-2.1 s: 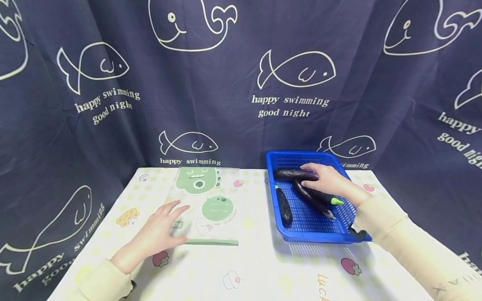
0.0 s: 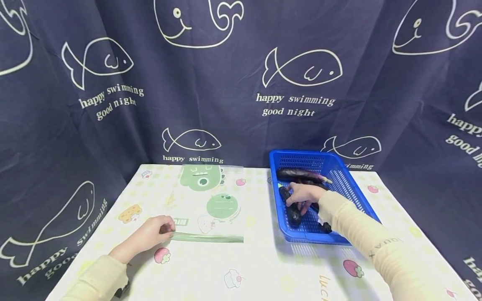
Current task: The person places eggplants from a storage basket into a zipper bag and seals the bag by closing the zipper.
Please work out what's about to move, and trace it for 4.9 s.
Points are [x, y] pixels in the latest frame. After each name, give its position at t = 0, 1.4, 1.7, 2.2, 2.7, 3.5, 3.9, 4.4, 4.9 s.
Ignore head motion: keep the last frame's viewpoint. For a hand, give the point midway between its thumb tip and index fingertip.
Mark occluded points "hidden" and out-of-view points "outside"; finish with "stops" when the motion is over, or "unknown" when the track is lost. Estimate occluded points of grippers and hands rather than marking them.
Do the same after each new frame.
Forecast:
clear zipper bag with green cartoon print: [208, 203] [208, 201] [210, 201] [213, 200] [218, 201] stops
small dark eggplant with green stem: [290, 206] [294, 184] [291, 182] [287, 185] [272, 195] [250, 222] [244, 230] [240, 229] [232, 230]
left hand: [176, 234] [174, 223] [176, 223] [180, 220] [185, 218] [190, 216] stops
right hand: [291, 198] [296, 176] [293, 173] [287, 175] [272, 186] [250, 214] [242, 223] [238, 227] [234, 230]

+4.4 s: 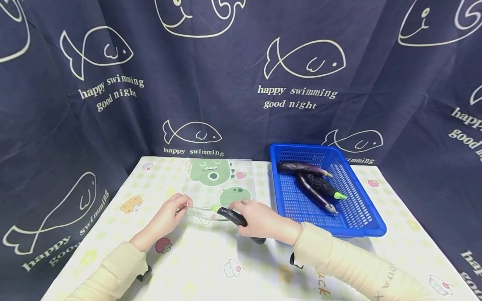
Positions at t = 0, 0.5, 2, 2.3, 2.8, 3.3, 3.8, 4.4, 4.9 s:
small dark eggplant with green stem: [240, 222] [232, 222] [227, 225] [228, 225] [229, 227] [228, 227] [224, 226] [217, 219] [213, 216]
right hand: [238, 220] [234, 223] [226, 232] [234, 238] [239, 242] [239, 241] [233, 240] [226, 232] [219, 227]

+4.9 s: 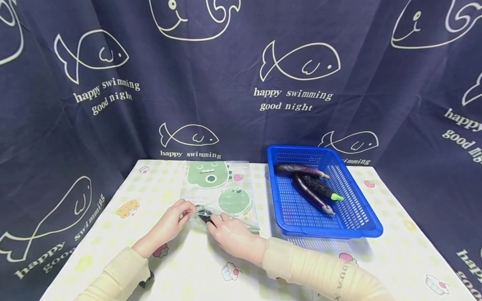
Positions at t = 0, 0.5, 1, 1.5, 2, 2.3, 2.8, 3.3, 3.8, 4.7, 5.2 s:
right hand: [216, 230] [218, 225] [216, 224] [212, 225] [212, 223] [214, 224] [222, 233] [236, 230] [249, 214] [276, 186] [286, 178]

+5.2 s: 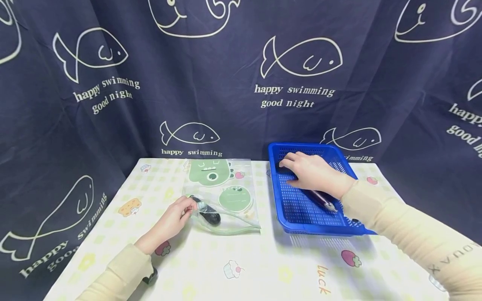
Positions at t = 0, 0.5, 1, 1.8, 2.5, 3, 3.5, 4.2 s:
slender curved purple eggplant: [315, 195] [315, 195] [315, 195] [315, 195] [315, 195] [308, 194] [303, 194] [302, 195]
right hand: [288, 176] [300, 168] [311, 165] [319, 178] [322, 183] [322, 183] [320, 190] [319, 190]

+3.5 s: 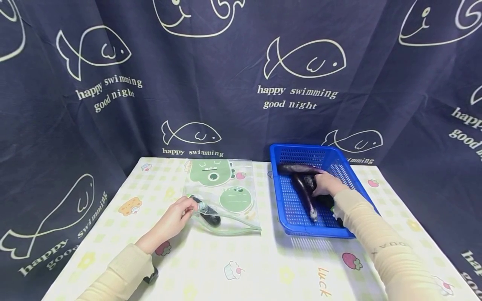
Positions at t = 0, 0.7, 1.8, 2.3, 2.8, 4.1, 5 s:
thick dark eggplant with green stem: [319, 191] [318, 191] [320, 191] [320, 190] [317, 188] [306, 184] [293, 185]
right hand: [321, 192] [320, 191] [323, 190] [323, 188] [319, 187] [304, 180] [289, 180]

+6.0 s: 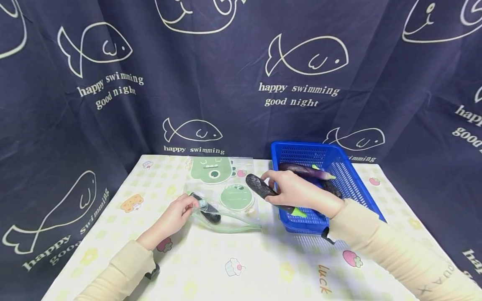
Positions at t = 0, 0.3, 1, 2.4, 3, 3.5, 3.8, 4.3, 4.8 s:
thick dark eggplant with green stem: [272, 194] [265, 200] [255, 217] [248, 234] [247, 232] [245, 232] [241, 229] [236, 224] [234, 221]
right hand: [268, 191] [261, 197] [251, 214] [245, 234] [245, 231] [245, 230] [242, 229] [241, 223] [238, 220]

